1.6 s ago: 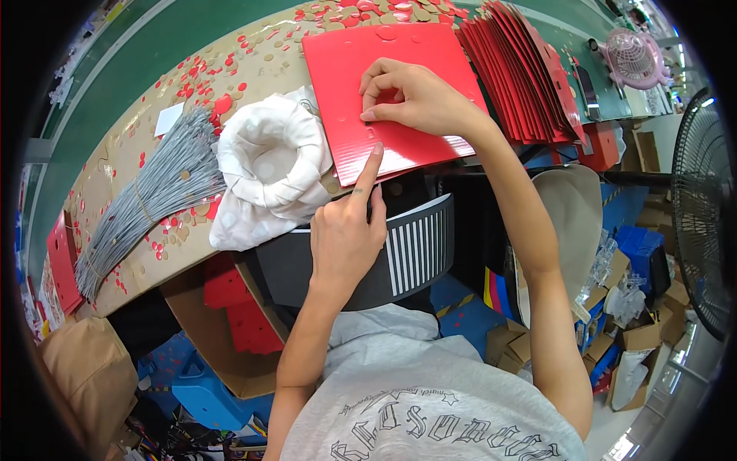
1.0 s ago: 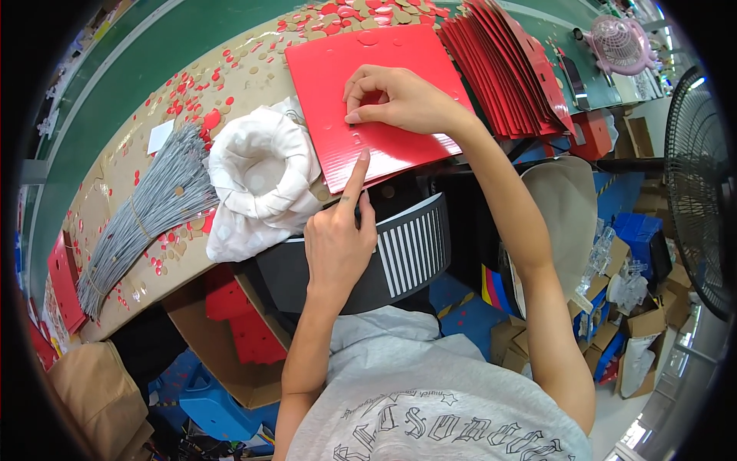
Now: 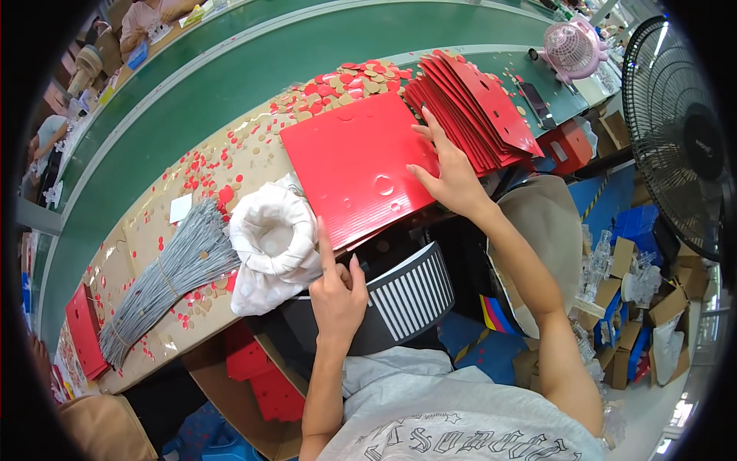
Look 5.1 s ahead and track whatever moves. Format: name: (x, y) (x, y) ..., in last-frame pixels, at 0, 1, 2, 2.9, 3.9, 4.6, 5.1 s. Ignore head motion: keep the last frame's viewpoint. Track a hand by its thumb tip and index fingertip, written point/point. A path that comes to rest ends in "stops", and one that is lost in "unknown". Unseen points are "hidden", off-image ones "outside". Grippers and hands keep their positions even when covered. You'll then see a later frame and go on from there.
black sticker sheet with white stripes: (371, 305) (392, 315) (407, 317) (411, 322) (408, 315) (404, 316) (416, 317)
left hand: (352, 264)/(314, 222) (365, 268)/(318, 234) stops
right hand: (411, 168)/(428, 107) (408, 145)/(441, 98) (405, 159)/(433, 117) (405, 147)/(426, 113) (401, 160)/(425, 118) (409, 159)/(433, 119) (411, 154)/(431, 117)

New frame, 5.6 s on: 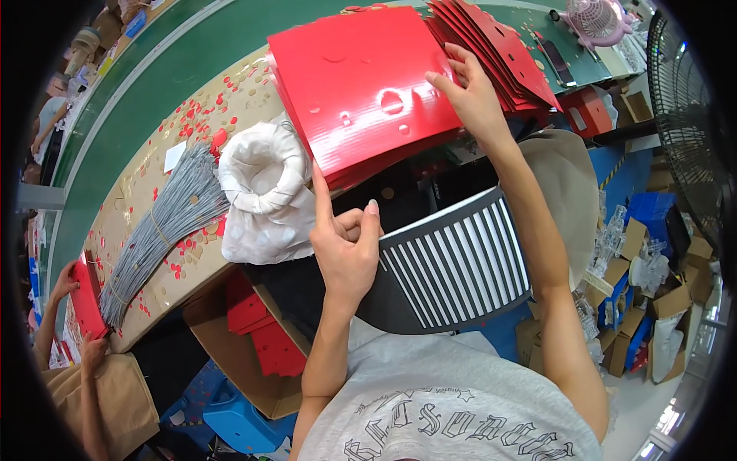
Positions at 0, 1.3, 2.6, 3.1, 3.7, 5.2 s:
black sticker sheet with white stripes: (428, 267) (415, 268) (432, 262) (413, 274) (419, 280) (366, 219)
stack of glossy red sheets: (364, 90) (356, 107) (362, 75) (354, 107) (364, 95) (365, 102)
left hand: (369, 206)/(310, 167) (364, 214)/(315, 185) (370, 187)/(305, 142) (363, 219)/(314, 189) (379, 220)/(332, 186) (363, 158)/(381, 202)
right hand: (427, 74)/(447, 48) (405, 93)/(432, 55) (422, 50)/(460, 17) (402, 98)/(438, 56) (414, 69)/(459, 37) (320, 116)/(246, 99)

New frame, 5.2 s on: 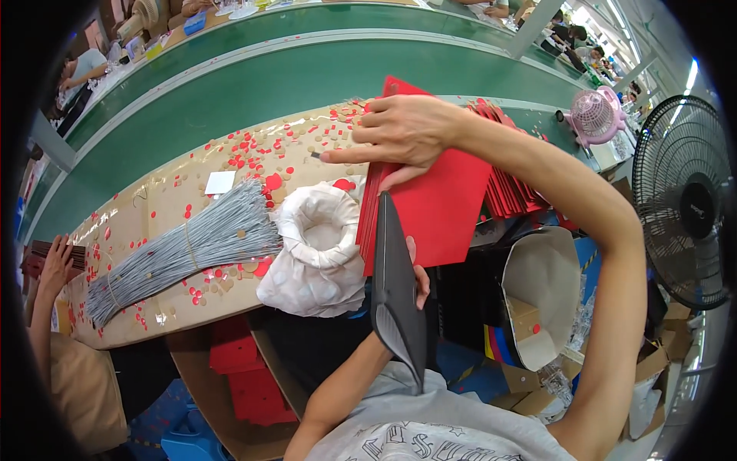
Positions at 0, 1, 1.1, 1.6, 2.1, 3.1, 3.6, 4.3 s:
black sticker sheet with white stripes: (397, 288) (386, 391) (407, 401) (396, 348) (398, 338) (397, 335) (398, 336) (418, 361)
stack of glossy red sheets: (420, 190) (413, 207) stops
red die-cut sheet: hidden (425, 206) (425, 206) (425, 206) (425, 206) (425, 206) (426, 204) (514, 120)
left hand: (404, 235)/(413, 275) (408, 305)/(415, 305) (407, 300)/(410, 286) (403, 291)/(410, 245) (401, 290)/(410, 248) (399, 286)/(410, 250) (403, 284)/(412, 250) (417, 301)/(429, 278)
right hand: (382, 192)/(324, 157) (416, 224)/(418, 221) (407, 229)/(409, 223) (406, 225)/(407, 222) (406, 223)/(407, 216) (426, 172)/(420, 143) (432, 162)/(427, 138) (549, 42)/(551, 17)

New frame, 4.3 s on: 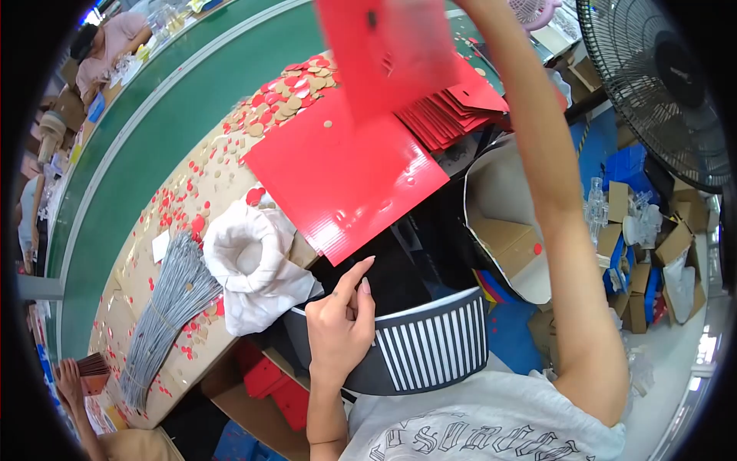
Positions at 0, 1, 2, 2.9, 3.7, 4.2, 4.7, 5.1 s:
black sticker sheet with white stripes: (386, 348) (352, 308) (377, 294) (375, 323) (370, 310) (368, 306) (357, 305) (360, 304)
red die-cut sheet: (389, 40) (442, 96) stops
left hand: (365, 285)/(367, 257) (303, 251)/(302, 254) (303, 251)/(301, 235) (367, 261)/(348, 224) (362, 250)/(351, 226) (368, 246)/(352, 225) stops
right hand: outside (380, 312)/(361, 301) (372, 309)/(373, 301) (333, 203)/(335, 197) (340, 155)/(334, 135) (331, 130)/(325, 119) (330, 126)/(315, 108) (329, 120)/(315, 103)

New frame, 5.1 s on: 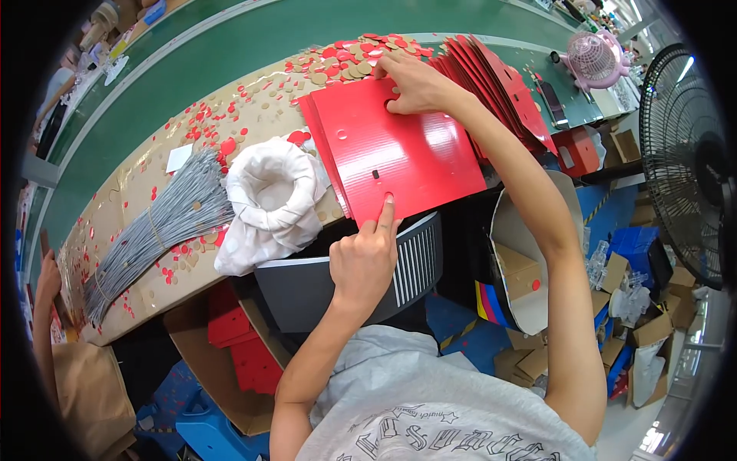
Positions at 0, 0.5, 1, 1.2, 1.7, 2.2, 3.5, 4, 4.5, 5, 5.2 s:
black sticker sheet with white stripes: (366, 279) (368, 278) (421, 294) (416, 295) (415, 299) (370, 266) (388, 303) (388, 298) (390, 281) (385, 277) (389, 267)
red die-cut sheet: (395, 146) (378, 133) (504, 33) (550, 69) (513, 101) stops
left hand: (394, 224)/(388, 199) (379, 220)/(375, 199) (430, 241)/(441, 210) (423, 242)/(432, 217) (415, 244)/(421, 221) (322, 201)/(321, 184) (380, 234)/(371, 195) (403, 235)/(391, 192) (394, 227)/(386, 199) (387, 232)/(387, 199) (384, 229)/(384, 198)
right hand: (392, 95)/(385, 75) (377, 72)/(375, 52) outside (549, 21)/(550, 9) (512, 74)/(500, 55) (388, 277)/(378, 261) (428, 238)/(428, 229) (377, 164)/(377, 162) (377, 168)/(371, 156) (400, 132)/(395, 112) (394, 126)/(389, 108)

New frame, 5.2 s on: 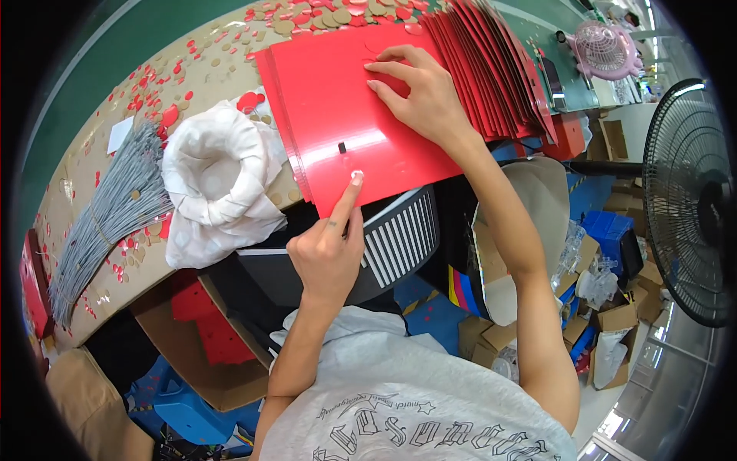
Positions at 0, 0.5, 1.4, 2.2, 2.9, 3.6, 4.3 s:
black sticker sheet with white stripes: (357, 254) (359, 253) (354, 260) (400, 272) (408, 271) stops
red die-cut sheet: (364, 113) (364, 113) (368, 115) (563, 78) (529, 82) (530, 89) (549, 84)
left hand: (353, 206)/(355, 173) (357, 201)/(357, 169) (353, 207)/(351, 176) (347, 221)/(331, 187) (363, 217)/(357, 188) (356, 215)/(359, 191) (356, 211)/(362, 195)
right hand: (374, 83)/(369, 62) (374, 58)/(369, 42) (367, 48)/(354, 17) (556, 44)/(546, 21) (526, 57)/(511, 39) (524, 59)/(511, 43) (538, 53)/(529, 32)

